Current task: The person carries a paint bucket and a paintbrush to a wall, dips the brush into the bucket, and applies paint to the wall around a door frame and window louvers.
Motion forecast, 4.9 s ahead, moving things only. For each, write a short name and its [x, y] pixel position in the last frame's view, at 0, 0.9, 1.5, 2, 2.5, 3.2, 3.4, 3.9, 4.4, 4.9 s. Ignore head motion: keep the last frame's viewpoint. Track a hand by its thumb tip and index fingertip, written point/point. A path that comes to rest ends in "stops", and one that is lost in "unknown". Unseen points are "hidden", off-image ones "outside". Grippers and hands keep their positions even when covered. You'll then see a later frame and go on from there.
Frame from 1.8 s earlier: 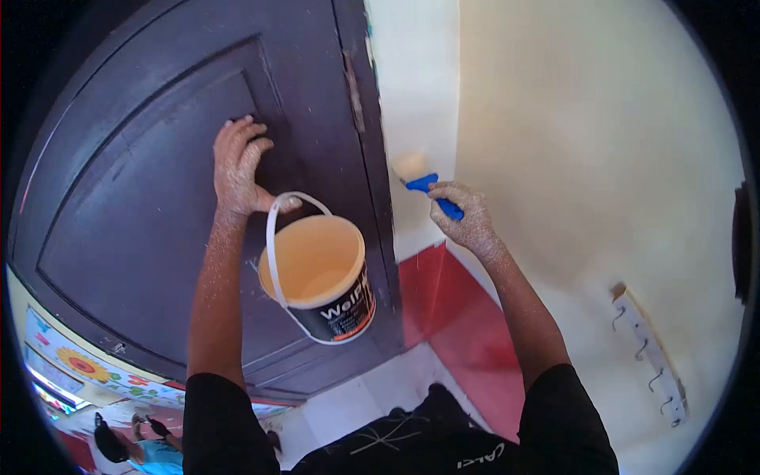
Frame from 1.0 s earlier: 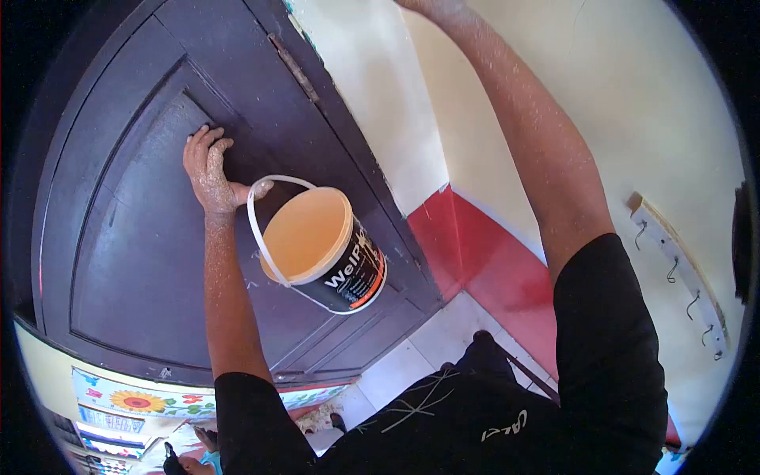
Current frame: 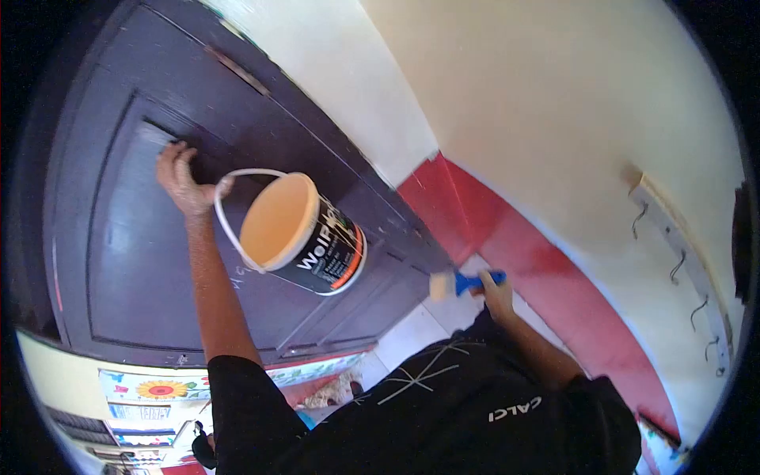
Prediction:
black and white paint bucket: [302, 235] [172, 220] [178, 211] [177, 209] [176, 207] [182, 210] [185, 208] [161, 203] [121, 173] [104, 204]
blue-handled paintbrush: [464, 283] [481, 257] [499, 259] hidden hidden [491, 214] [486, 209] [451, 156] [448, 39] hidden
left hand: [238, 172]/[193, 149] [86, 121]/[51, 108] [89, 132]/[58, 134] unknown
right hand: [480, 273]/[478, 279] [501, 242]/[497, 244] [514, 252]/[511, 251] unknown

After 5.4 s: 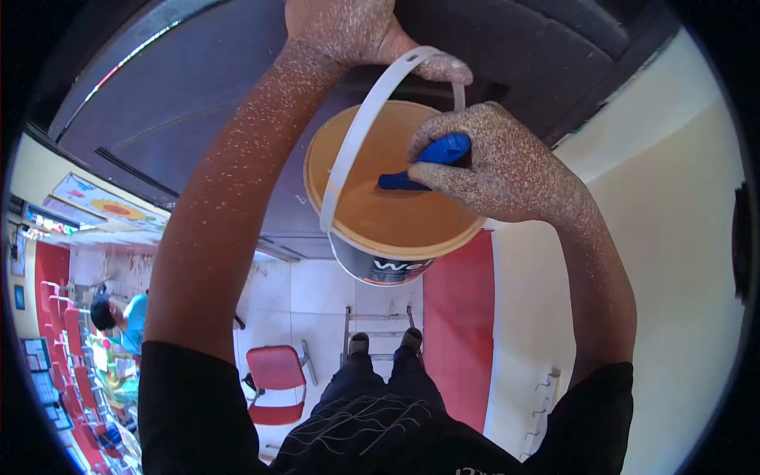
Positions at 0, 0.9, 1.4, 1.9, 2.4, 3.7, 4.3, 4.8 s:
black and white paint bucket: [386, 204] [384, 188] [396, 209] [407, 210] [398, 220] [461, 285] [470, 265] [438, 256]
blue-handled paintbrush: [418, 171] [393, 173] [526, 178] [570, 232] [552, 252] hidden hidden hidden
left hand: [451, 59]/outside [435, 63]/outside [455, 60]/outside [457, 56]/outside [473, 75]/outside [569, 100]/outside [558, 97]/outside [553, 104]/outside
right hand: [423, 176]/[426, 156] [400, 177]/[394, 163] [597, 174]/[584, 172] [633, 237]/[621, 237] [618, 250]/[596, 258] unknown

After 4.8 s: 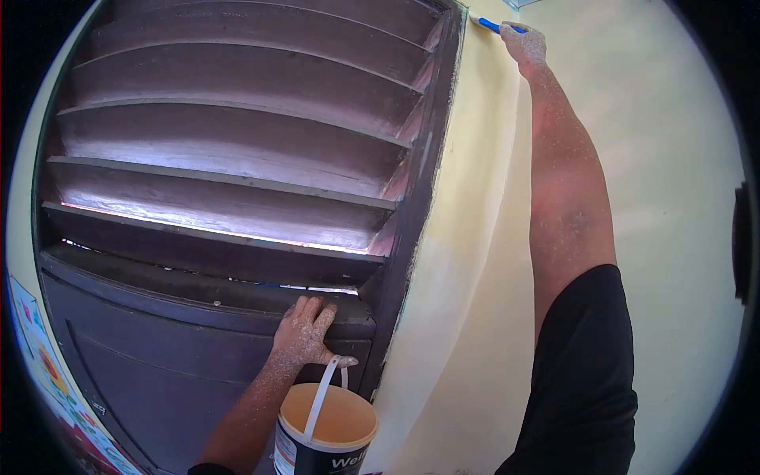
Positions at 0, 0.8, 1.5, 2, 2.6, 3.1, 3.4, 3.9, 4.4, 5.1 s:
blue-handled paintbrush: [493, 26] [495, 58] [495, 110] [484, 220] [469, 282] [491, 115] [493, 67] [505, 13] [490, 43] [486, 143]
right hand: [499, 27]/[503, 26] [505, 57]/[506, 57] [509, 112]/[506, 110] [499, 232]/[498, 227] [491, 280]/[488, 277] [500, 102]/[505, 108] [502, 53]/[509, 61] [515, 14]/[521, 15] [500, 38]/[502, 40] [504, 142]/[502, 141]

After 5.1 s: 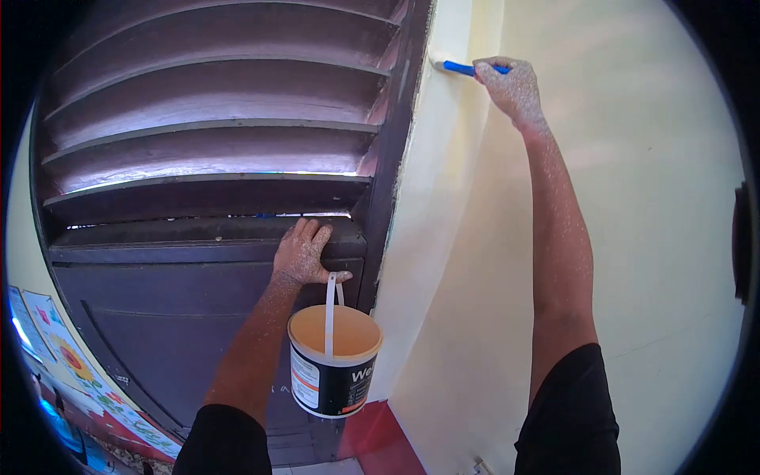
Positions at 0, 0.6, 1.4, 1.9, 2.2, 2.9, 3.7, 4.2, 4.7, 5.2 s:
blue-handled paintbrush: [461, 69] [466, 160] [462, 139] [459, 133] [483, 82] [473, 88] [466, 91] [429, 260] [432, 251] hidden
right hand: [478, 67]/[478, 67] [485, 158]/[484, 155] [479, 142]/[480, 136] [473, 139]/[474, 134] [492, 93]/[494, 90] [486, 94]/[488, 88] [477, 96]/[479, 89] [438, 275]/[438, 265] [441, 249]/[447, 243] [471, 178]/[479, 172]

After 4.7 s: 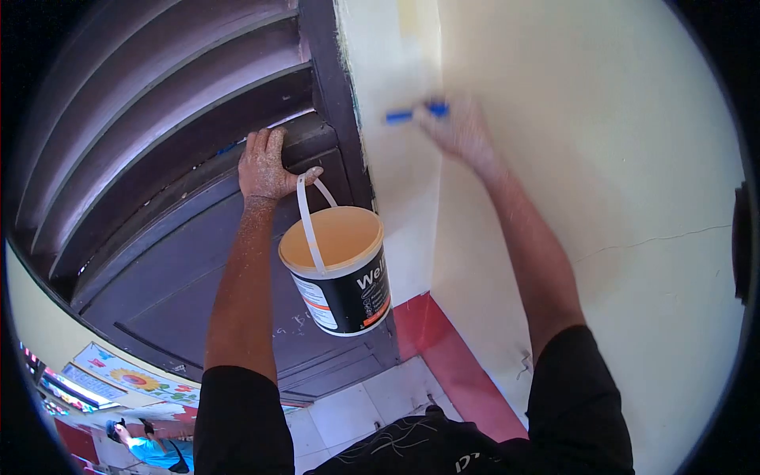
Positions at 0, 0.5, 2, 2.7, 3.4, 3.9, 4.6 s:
blue-handled paintbrush: [406, 115] hidden hidden [426, 282] outside outside [429, 45]
right hand: [415, 108]/[424, 101] [424, 18]/[435, 11] unknown

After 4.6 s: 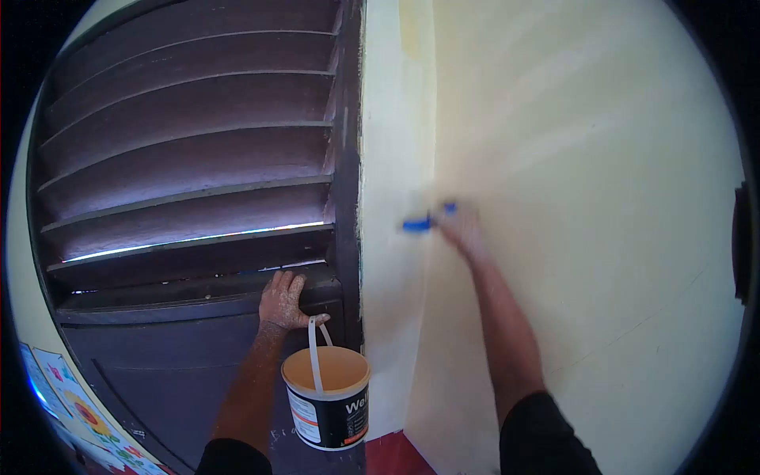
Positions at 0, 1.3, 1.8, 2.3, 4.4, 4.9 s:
blue-handled paintbrush: [422, 223] [420, 295] [432, 267] hidden hidden [419, 286]
right hand: [427, 212]/[442, 209] [427, 307]/[429, 302] [442, 261]/[447, 264] [450, 53]/[455, 57] unknown

